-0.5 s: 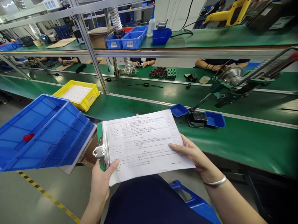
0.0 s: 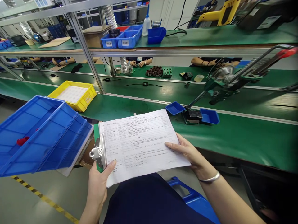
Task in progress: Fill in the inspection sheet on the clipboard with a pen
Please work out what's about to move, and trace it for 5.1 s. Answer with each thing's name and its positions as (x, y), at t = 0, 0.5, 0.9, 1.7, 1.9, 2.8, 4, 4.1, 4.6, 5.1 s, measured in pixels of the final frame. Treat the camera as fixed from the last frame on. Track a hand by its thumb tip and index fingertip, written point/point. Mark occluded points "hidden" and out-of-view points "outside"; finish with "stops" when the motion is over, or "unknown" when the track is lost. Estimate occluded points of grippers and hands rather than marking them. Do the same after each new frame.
green clipboard with inspection sheet: (138, 146) (139, 148) (139, 148) (138, 150) (136, 152) (130, 153) (114, 156) (114, 156) (107, 158) (106, 157)
left hand: (115, 159)/(108, 150) (116, 160)/(108, 151) (116, 161)/(109, 152) (113, 163)/(108, 152) (112, 165)/(107, 153) (103, 164)/(101, 152) (92, 166)/(90, 152) (92, 165)/(90, 153) (86, 169)/(84, 157) (90, 174)/(88, 165)
right hand: (167, 142)/(162, 132) (168, 144)/(164, 133) (168, 144)/(164, 135) (167, 146)/(163, 137) (166, 147)/(162, 138) (159, 151)/(157, 140) (149, 162)/(147, 145) (148, 163)/(146, 145) (141, 169)/(139, 148) (143, 174)/(141, 151)

